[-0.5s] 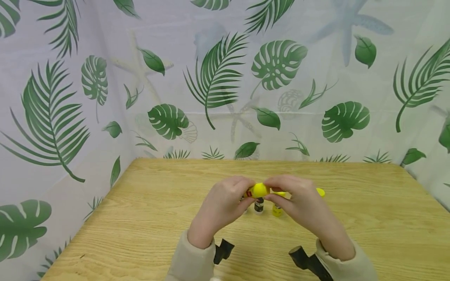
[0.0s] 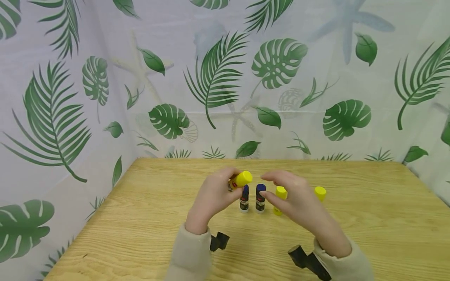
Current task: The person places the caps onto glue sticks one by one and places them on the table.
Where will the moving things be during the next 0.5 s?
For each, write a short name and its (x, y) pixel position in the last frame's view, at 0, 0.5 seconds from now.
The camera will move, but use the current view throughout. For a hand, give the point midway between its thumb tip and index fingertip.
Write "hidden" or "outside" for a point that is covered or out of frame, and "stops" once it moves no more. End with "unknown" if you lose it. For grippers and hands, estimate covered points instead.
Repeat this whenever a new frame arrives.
yellow glue stick: (234, 183) (222, 194)
yellow glue stick cap: (245, 178) (224, 181)
left hand: (247, 179) (232, 182)

